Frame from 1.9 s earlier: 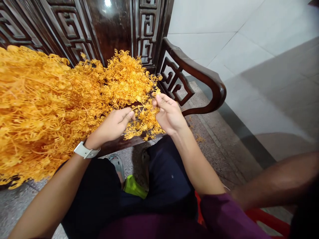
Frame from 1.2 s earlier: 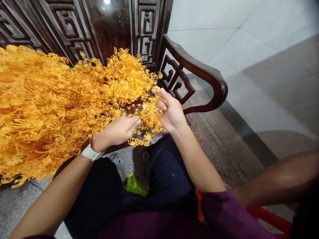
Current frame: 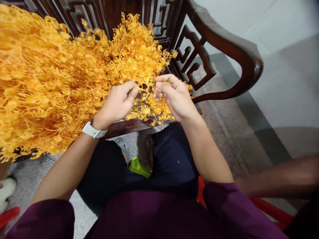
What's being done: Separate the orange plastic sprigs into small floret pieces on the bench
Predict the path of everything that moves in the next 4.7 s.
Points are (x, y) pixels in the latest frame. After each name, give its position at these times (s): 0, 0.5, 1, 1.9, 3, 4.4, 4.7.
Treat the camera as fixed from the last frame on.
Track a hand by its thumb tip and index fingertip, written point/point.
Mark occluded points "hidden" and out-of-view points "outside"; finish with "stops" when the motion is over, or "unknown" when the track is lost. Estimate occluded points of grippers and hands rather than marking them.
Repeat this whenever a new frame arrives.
orange plastic flower sprig: (144, 96) (145, 98) (147, 108) (146, 108) (133, 106) (148, 122) (150, 125)
left hand: (139, 89)/(136, 98) (146, 98)/(146, 81) (151, 99)/(144, 108) (147, 93)/(139, 104) (121, 65)/(124, 81) (157, 121)/(143, 125) (161, 117)/(148, 121)
right hand: (153, 79)/(157, 82) (157, 76)/(157, 90) (160, 70)/(157, 86) (159, 75)/(158, 76) (147, 89)/(151, 85) (160, 73)/(160, 78) (170, 60)/(174, 69)

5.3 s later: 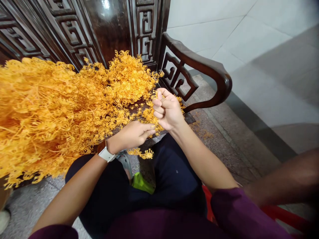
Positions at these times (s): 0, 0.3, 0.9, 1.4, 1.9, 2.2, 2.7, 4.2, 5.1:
orange plastic flower sprig: (146, 138) (146, 138) (138, 130) (135, 131) (131, 128) (130, 127) (127, 115) (132, 121) (131, 125)
left hand: (154, 131)/(145, 137) (151, 132)/(144, 137) (142, 122)/(137, 128) (138, 123)/(135, 128) (137, 114)/(128, 122) (136, 109)/(123, 118) (132, 102)/(120, 113) unknown
right hand: (154, 91)/(160, 94) (156, 89)/(160, 93) (152, 92)/(153, 94) (148, 92)/(151, 97) (155, 86)/(157, 90) (158, 83)/(159, 90) (152, 94)/(152, 96) (151, 103)/(150, 104) (146, 101)/(146, 104)

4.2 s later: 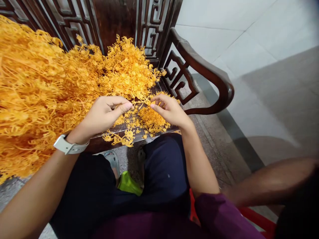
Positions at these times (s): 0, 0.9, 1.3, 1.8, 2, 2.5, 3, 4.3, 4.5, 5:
orange plastic flower sprig: (129, 119) (128, 125) (136, 140) (109, 123) (108, 126) (102, 138) (110, 130) (112, 99) (122, 99) (131, 93)
right hand: (152, 103)/(151, 103) (151, 101)/(149, 104) (168, 85)/(167, 102) (145, 102)/(150, 113) (156, 90)/(156, 105) (183, 83)/(181, 94) (156, 105)/(158, 107) (129, 101)/(127, 99) (141, 91)/(147, 86) (160, 76)/(143, 85)

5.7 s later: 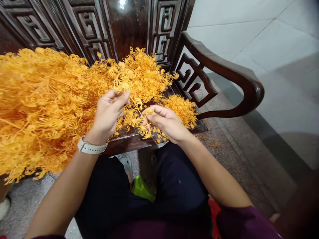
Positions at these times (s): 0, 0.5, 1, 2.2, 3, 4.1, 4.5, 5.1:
orange plastic flower sprig: (132, 101) (139, 111) (139, 115) (131, 109) (128, 109) (116, 101) (134, 108) (131, 108)
left hand: (132, 93)/(124, 98) (140, 105)/(132, 104) (136, 106)/(129, 105) (127, 97)/(120, 101) (126, 96)/(120, 101) (116, 92)/(113, 96) (143, 105)/(137, 107) (136, 99)/(128, 101)
right hand: (146, 117)/(143, 114) (154, 128)/(153, 127) (163, 115)/(167, 116) (159, 111)/(159, 116) (179, 100)/(174, 106) (185, 101)/(186, 104) (173, 103)/(176, 110) (136, 114)/(141, 110)

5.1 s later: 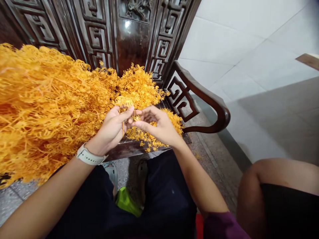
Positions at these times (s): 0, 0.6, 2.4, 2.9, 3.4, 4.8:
orange plastic flower sprig: (132, 116) (135, 114) (136, 119) (130, 124) (127, 121) (142, 117)
left hand: (137, 108)/(128, 108) (144, 118)/(130, 107) (143, 136)/(132, 125) (136, 132)/(121, 115) (139, 125)/(119, 112) (148, 130)/(144, 130)
right hand: (136, 121)/(140, 118) (145, 111)/(146, 119) unknown

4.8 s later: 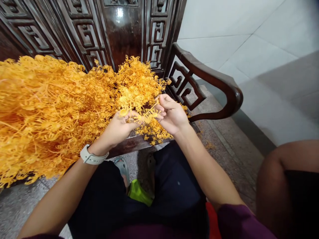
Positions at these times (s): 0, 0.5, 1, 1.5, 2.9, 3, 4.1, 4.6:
orange plastic flower sprig: (137, 112) (134, 116) (131, 112) (136, 116) (122, 114) (118, 110) (117, 113) (119, 110)
left hand: (144, 124)/(141, 124) (145, 130)/(142, 127) (134, 119)/(134, 119) (138, 126)/(138, 130) (131, 121)/(132, 123) (130, 118)/(130, 121) (112, 97)/(111, 97) (123, 102)/(120, 107)
right hand: (156, 96)/(162, 101) (179, 83)/(184, 93) (151, 104)/(148, 109) (169, 90)/(166, 103) (183, 85)/(184, 97) (178, 88)/(180, 99) (126, 128)/(131, 130) (128, 117)/(135, 122)

